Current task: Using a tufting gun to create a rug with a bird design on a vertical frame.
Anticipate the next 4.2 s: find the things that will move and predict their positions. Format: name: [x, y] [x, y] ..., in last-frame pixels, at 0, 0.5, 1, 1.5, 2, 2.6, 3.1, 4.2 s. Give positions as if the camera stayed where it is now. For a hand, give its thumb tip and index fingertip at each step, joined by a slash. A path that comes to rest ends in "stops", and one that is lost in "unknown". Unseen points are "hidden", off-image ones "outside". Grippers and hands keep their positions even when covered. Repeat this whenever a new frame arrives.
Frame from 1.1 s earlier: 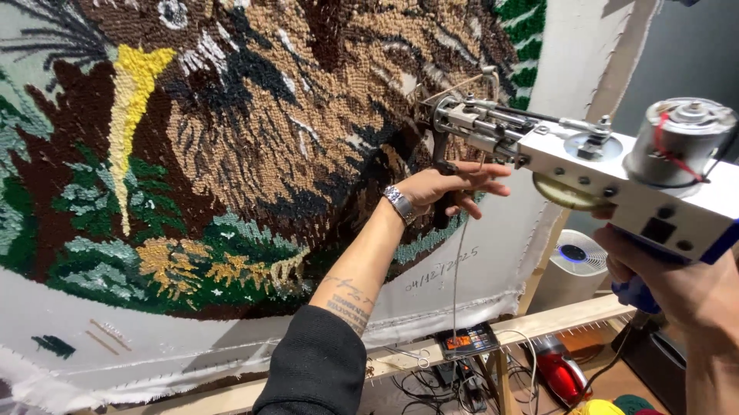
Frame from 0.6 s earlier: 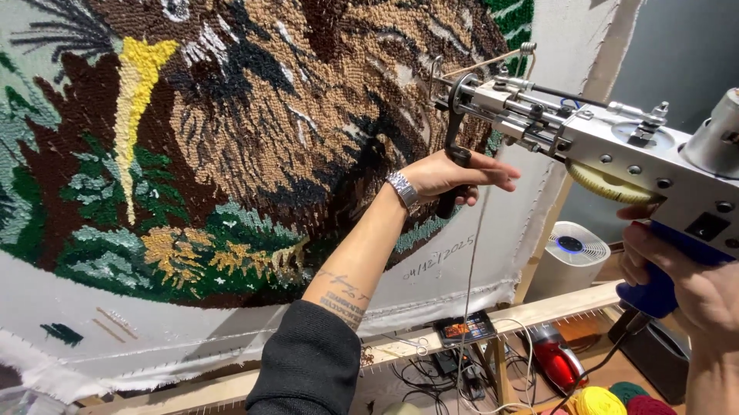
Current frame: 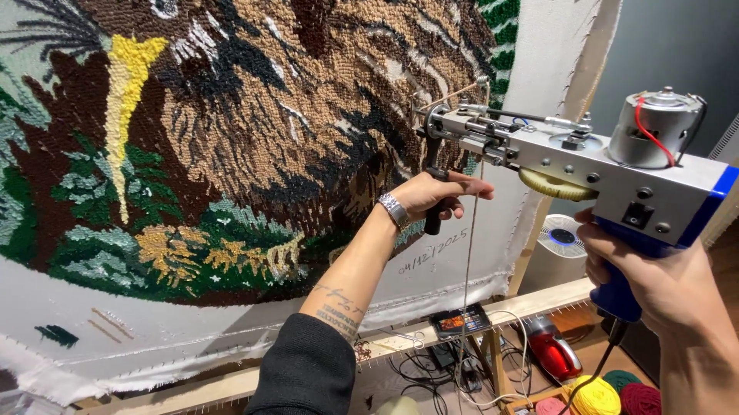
silver and blue tufting gun: [595, 179] [552, 165] [519, 169] [532, 165] [596, 177] [578, 191] [529, 162] [590, 187]
left hand: [470, 190]/[489, 188] [462, 170]/[472, 170] [449, 152]/[457, 156] [447, 149]/[460, 150] [479, 174]/[489, 179] [474, 199]/[489, 196] [465, 162]/[471, 164] [482, 175]/[490, 176]
right hand: [581, 232]/[581, 222] [541, 225]/[544, 208] [497, 221]/[507, 218] [509, 219]/[514, 207] [567, 240]/[564, 221] [560, 251]/[569, 242] [515, 219]/[520, 212] [573, 244]/[576, 221]

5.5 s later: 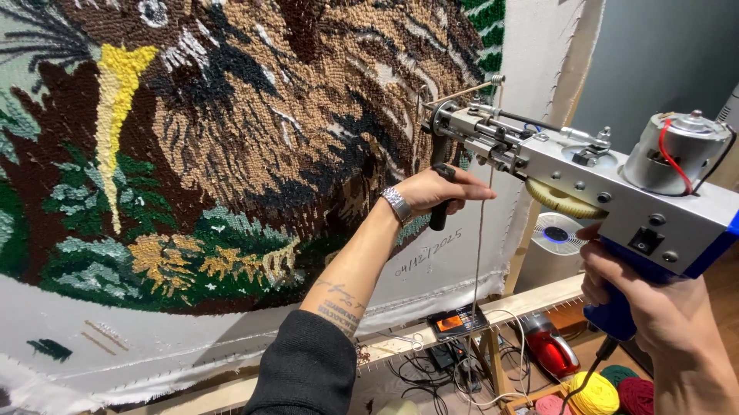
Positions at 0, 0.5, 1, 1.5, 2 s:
silver and blue tufting gun: [612, 194] [592, 189] [574, 187] [527, 170] [509, 168]
left hand: [485, 196]/[490, 195] [473, 210]/[468, 208] [470, 207]/[473, 204] [453, 178]/[460, 175] [448, 164]/[452, 161]
right hand: [585, 255]/[581, 232] [568, 250]/[570, 233] [554, 242]/[559, 235] [509, 226]/[515, 225] [485, 219]/[490, 216]

